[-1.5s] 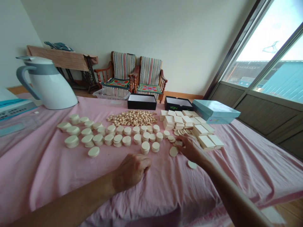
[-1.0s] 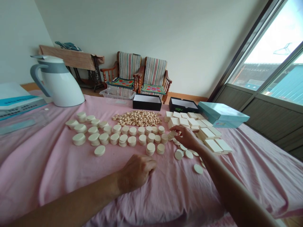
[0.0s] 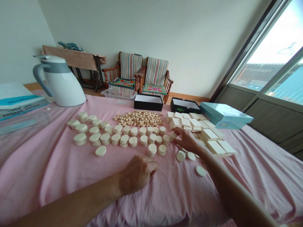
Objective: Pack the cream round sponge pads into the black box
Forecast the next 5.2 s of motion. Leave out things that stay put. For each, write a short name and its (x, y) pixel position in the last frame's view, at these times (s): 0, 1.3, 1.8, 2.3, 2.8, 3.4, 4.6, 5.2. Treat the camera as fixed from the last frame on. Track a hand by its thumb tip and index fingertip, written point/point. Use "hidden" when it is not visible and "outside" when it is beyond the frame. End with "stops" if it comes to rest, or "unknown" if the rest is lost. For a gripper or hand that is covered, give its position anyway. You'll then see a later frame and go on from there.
cream round sponge pad: hidden (175, 144) (169, 142) (162, 147) (166, 145) (163, 147) stops
right hand: (176, 139)/(171, 131) (176, 146)/(177, 145) (170, 146)/(171, 142) (161, 149)/(164, 147) (166, 150)/(164, 144) (168, 148)/(164, 143) (166, 152)/(162, 148) (164, 152)/(162, 148)

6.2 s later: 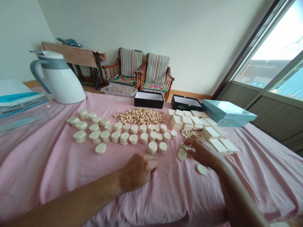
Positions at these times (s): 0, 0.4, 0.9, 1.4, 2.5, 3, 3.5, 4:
cream round sponge pad: hidden hidden (190, 149) (177, 146) (173, 150) (173, 150) hidden hidden
cream round sponge pad: hidden hidden hidden hidden (181, 142) (174, 147) (173, 149) (171, 148)
right hand: (189, 149)/(185, 147) (191, 149)/(188, 148) (190, 149)/(190, 151) (178, 145)/(174, 145) (183, 145)/(181, 145) (178, 151)/(172, 145) (177, 151)/(169, 148) (178, 149)/(175, 143)

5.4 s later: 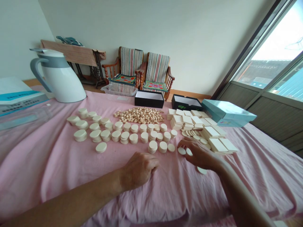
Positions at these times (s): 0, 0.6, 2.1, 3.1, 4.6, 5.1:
cream round sponge pad: (182, 151) (171, 145) stops
thin cream round sponge pad: hidden hidden (189, 134) (179, 142) (179, 145) (179, 145)
left hand: (150, 168)/(150, 174) (150, 168)/(151, 175) (144, 147)/(148, 153) stops
right hand: (189, 154)/(181, 152) (171, 147)/(175, 145) (188, 135)/(186, 135) (181, 144)/(180, 140) (193, 138)/(190, 136) (190, 141)/(185, 135)

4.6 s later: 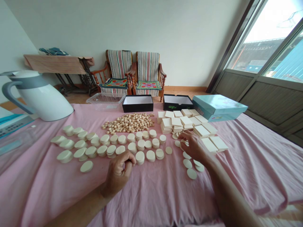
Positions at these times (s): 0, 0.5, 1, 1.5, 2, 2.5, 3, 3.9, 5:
cream round sponge pad: (178, 143) (178, 143) (156, 141) (156, 173) (156, 173) (156, 173) (157, 174) (146, 133) (151, 133)
left hand: (129, 161)/(134, 167) (129, 162)/(134, 168) (127, 163)/(133, 168) (126, 166)/(132, 172) (127, 165)/(132, 172) (126, 166)/(132, 172) (126, 166)/(131, 173) (127, 168)/(132, 175) (128, 166)/(134, 172)
right hand: (182, 142)/(179, 141) (179, 145)/(174, 139) (157, 144)/(158, 142) (154, 134)/(154, 139) (169, 154)/(164, 151) (164, 157)/(159, 152) (161, 171)/(159, 168) (147, 135)/(146, 133) (188, 139)/(186, 141)

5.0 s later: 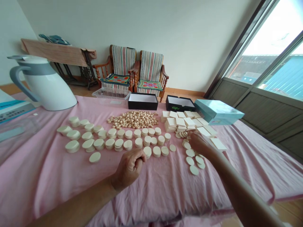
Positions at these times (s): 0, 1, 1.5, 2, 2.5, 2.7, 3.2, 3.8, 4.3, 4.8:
thin cream round sponge pad: (173, 148) (173, 148) (173, 148) (173, 147) (174, 147) (174, 145) (173, 138) stops
right hand: (191, 139)/(189, 141) (188, 141)/(185, 140) (180, 151)/(177, 148) (174, 150)/(172, 147) (174, 149)/(172, 147) (176, 148)/(174, 143) (174, 141)/(171, 136) (183, 139)/(178, 136) (186, 138)/(182, 134) (192, 139)/(186, 135)

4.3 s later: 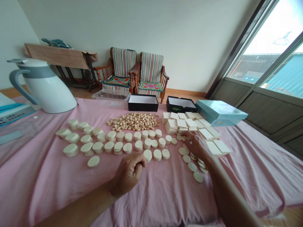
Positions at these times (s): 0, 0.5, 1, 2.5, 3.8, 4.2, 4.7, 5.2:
right hand: (188, 140)/(184, 136) (193, 140)/(187, 136) (191, 137)/(185, 135) (180, 141)/(179, 135) (179, 137)/(181, 135) (177, 143)/(173, 138) (180, 146)/(181, 143) (182, 146)/(179, 142)

